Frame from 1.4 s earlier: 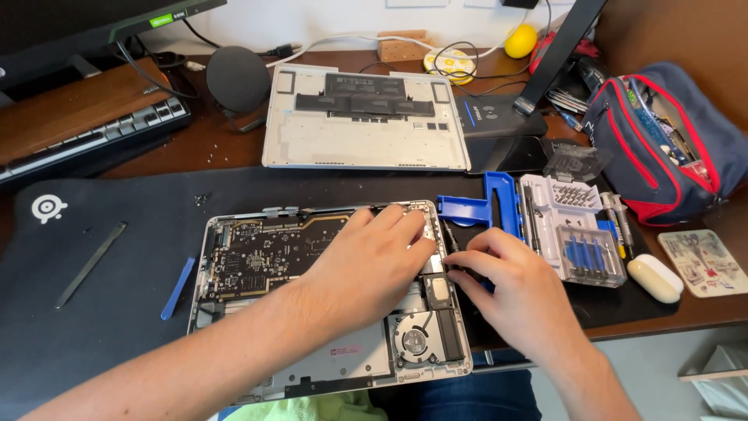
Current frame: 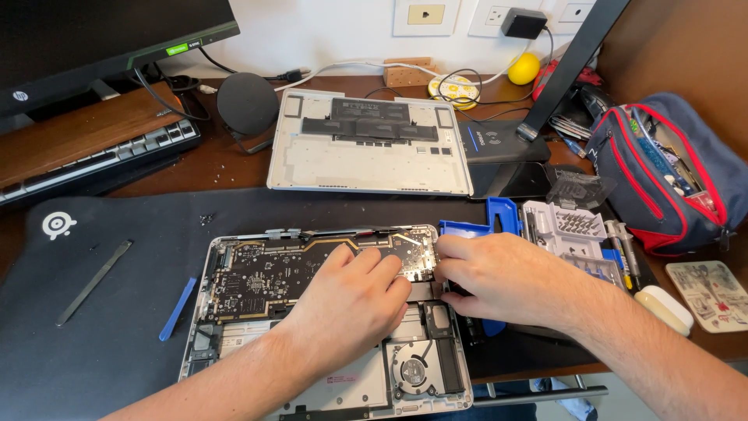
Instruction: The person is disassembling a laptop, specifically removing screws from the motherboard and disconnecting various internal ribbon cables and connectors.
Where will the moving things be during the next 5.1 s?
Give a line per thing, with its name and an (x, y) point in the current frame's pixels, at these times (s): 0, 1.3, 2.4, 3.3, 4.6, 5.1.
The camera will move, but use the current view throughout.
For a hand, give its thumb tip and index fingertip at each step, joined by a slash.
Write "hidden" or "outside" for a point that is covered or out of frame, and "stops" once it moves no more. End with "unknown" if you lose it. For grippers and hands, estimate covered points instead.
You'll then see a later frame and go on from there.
left hand: (402, 292)/(384, 303) (404, 298)/(394, 297) (400, 303)/(396, 274) (401, 300)/(398, 297) (405, 297)/(401, 299) (391, 300)/(395, 304)
right hand: (447, 299)/(458, 282) (447, 298)/(452, 286) (441, 285)/(445, 288) (441, 287)/(447, 289) (451, 299)/(451, 281) (455, 299)/(455, 282)

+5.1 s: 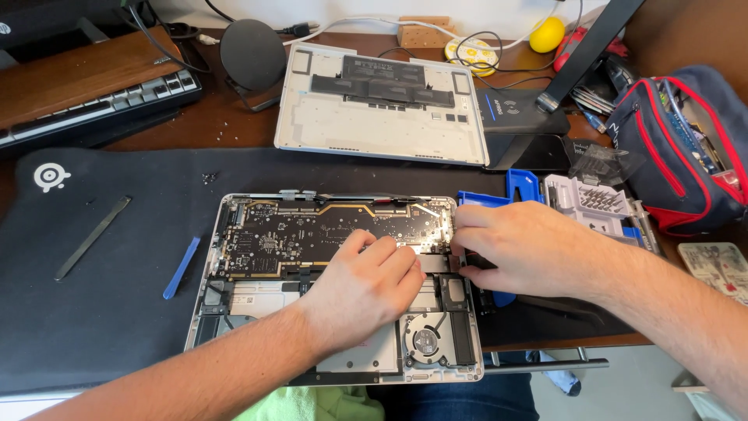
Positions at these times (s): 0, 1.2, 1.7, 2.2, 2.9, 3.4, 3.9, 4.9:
small silver rectangular SSD module: (431, 264) (431, 266) (432, 265) (434, 264) (425, 265) (414, 265) (418, 267) (427, 270)
left hand: (403, 268)/(407, 272) (391, 259)/(407, 273) (410, 267)/(408, 274) (420, 262)/(413, 267) (382, 279)/(396, 242) (343, 317)/(341, 281) (340, 317)/(332, 279) (342, 316)/(334, 276)
right hand: (466, 270)/(467, 253) (464, 273)/(466, 260) (465, 272)/(463, 256) (467, 272)/(464, 255) (466, 274)/(465, 262) (417, 282)/(417, 257) (417, 277)/(421, 260) (447, 275)/(446, 263)

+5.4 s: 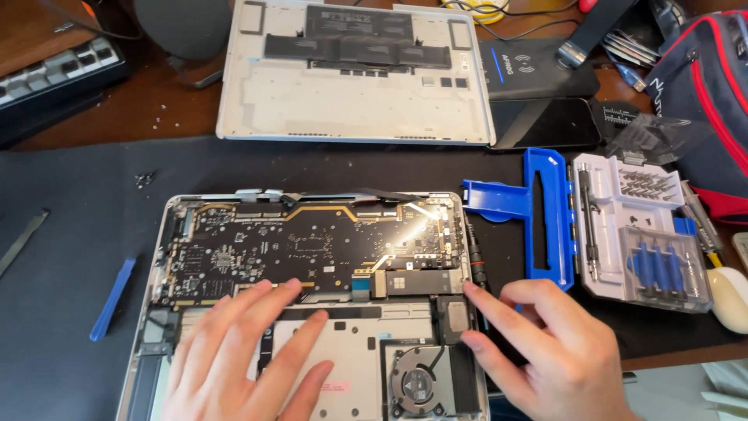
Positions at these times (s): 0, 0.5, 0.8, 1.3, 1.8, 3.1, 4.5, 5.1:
small silver rectangular SSD module: (421, 283) (421, 283) (427, 285) (437, 283) (442, 281) stops
left hand: (327, 355)/(325, 314) (393, 305)/(402, 286) (418, 299)/(406, 277) (425, 276)/(422, 274) (433, 281)/(422, 292) (426, 295)/(426, 281) (420, 288)/(410, 303) (419, 285)/(418, 297)
right hand: (472, 330)/(473, 287) (473, 328)/(475, 287) (477, 323)/(474, 284) (466, 329)/(474, 283) (480, 286)/(478, 293) (467, 267)/(469, 281) stops

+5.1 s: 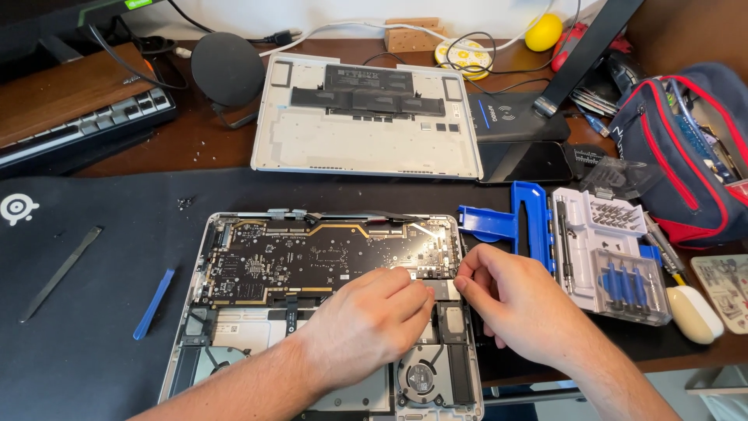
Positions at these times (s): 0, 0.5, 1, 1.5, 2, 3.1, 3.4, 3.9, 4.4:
small silver rectangular SSD module: (438, 290) (438, 289) (440, 291) (440, 291) (437, 289) (430, 294) (424, 295) (414, 296) (414, 296)
left hand: (418, 298)/(418, 308) (415, 298)/(411, 313) (415, 302)/(416, 311) (414, 297)/(415, 310) (414, 296)/(414, 303) (417, 304)/(404, 292) (413, 308)/(405, 291) (380, 291)/(382, 243) (275, 203)/(277, 209)
right hand: (458, 280)/(461, 296) (459, 280)/(462, 294) (459, 281)/(462, 293) (463, 298)/(465, 287) (463, 299)/(477, 283) (457, 301)/(474, 285) (456, 296)/(467, 283) (491, 288)/(498, 280) (476, 344)/(487, 295)

